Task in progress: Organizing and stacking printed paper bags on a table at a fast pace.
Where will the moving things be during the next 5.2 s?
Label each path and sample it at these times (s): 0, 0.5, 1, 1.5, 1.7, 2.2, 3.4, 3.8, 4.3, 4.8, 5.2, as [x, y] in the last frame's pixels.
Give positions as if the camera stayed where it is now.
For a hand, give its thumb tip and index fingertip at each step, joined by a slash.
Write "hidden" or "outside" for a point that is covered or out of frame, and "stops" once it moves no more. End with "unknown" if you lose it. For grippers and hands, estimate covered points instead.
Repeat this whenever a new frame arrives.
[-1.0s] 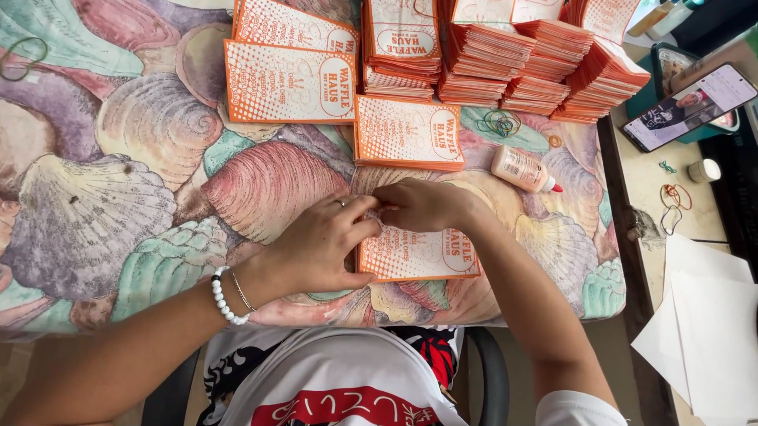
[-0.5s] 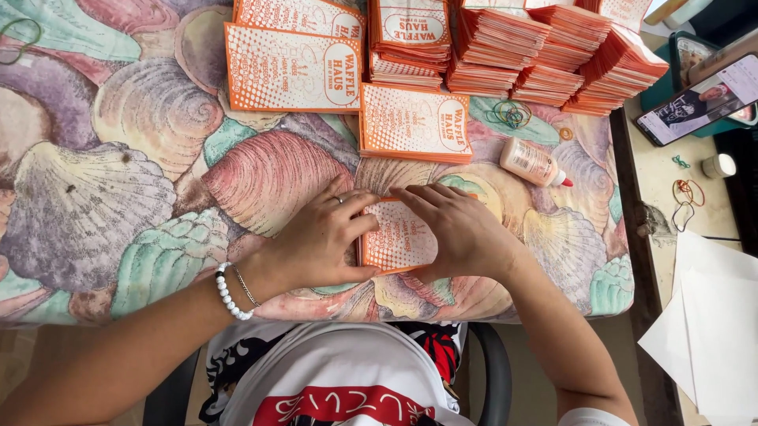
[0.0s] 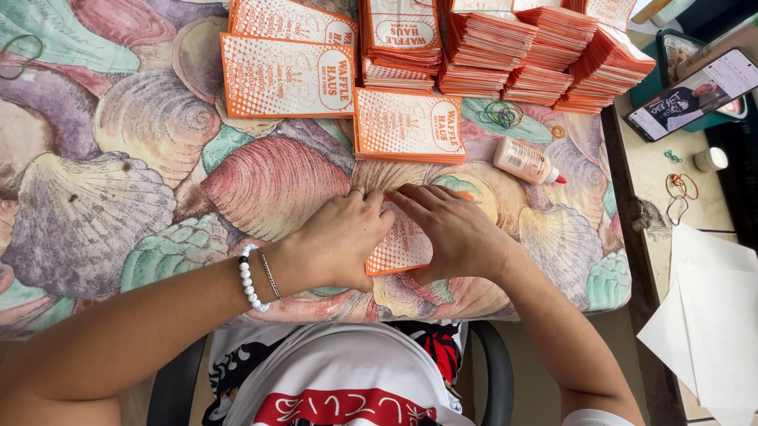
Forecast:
stack of orange and white Waffle Haus paper bags: [415, 233] [415, 231] [411, 231] [415, 226] [415, 226] [413, 228] [399, 222] [409, 219] [408, 223] [398, 232] [393, 245]
left hand: [363, 282]/[380, 224] [370, 279]/[375, 227] [420, 289]/[408, 191] [402, 261]/[393, 205] [401, 261]/[392, 207] [399, 260]/[395, 212] [367, 241]/[348, 182] [361, 229]/[363, 210] [352, 230]/[356, 225] [344, 281]/[354, 250] [359, 297]/[346, 249]
right hand: [413, 280]/[387, 194] [396, 260]/[393, 189] [385, 249]/[387, 204] [397, 232]/[388, 192] [426, 230]/[418, 189] [411, 227]/[407, 189] [400, 223]/[413, 212] [448, 246]/[464, 171] [430, 225]/[417, 194] [418, 259]/[408, 252] [405, 286]/[407, 277]

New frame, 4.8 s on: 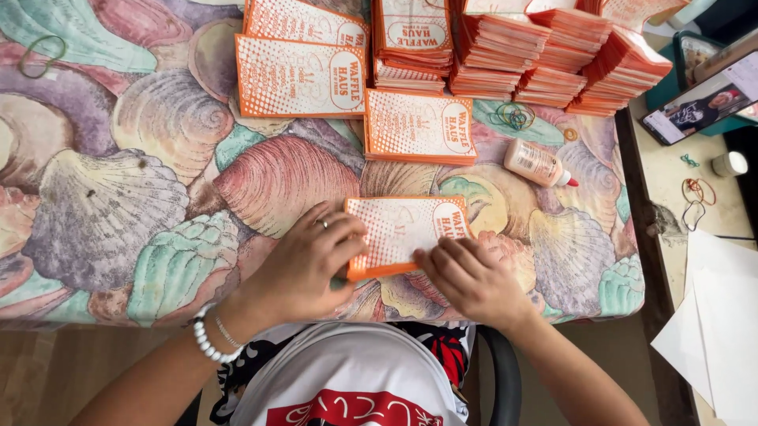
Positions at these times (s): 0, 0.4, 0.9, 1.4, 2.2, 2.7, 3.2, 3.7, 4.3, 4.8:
stack of orange and white Waffle Haus paper bags: [409, 235] [404, 248] [403, 248] [405, 247] [414, 254] [415, 251] [351, 244] [359, 225] [375, 240] [387, 226]
left hand: [355, 283]/[365, 252] [369, 299]/[357, 251] [378, 299]/[352, 255] [365, 292]/[362, 244] [361, 297]/[367, 251] [445, 322]/[385, 218] [356, 254]/[288, 171] [308, 235]/[321, 216] [333, 255]/[327, 213] [347, 222]/[341, 222]
right hand: [429, 262]/[419, 256] [416, 289]/[417, 280] [372, 257]/[372, 207] [374, 270]/[375, 206] [426, 242]/[433, 215] [447, 227]/[414, 137] [317, 224]/[306, 123] [403, 238]/[434, 115] [412, 253]/[434, 184] [435, 227]/[440, 189]

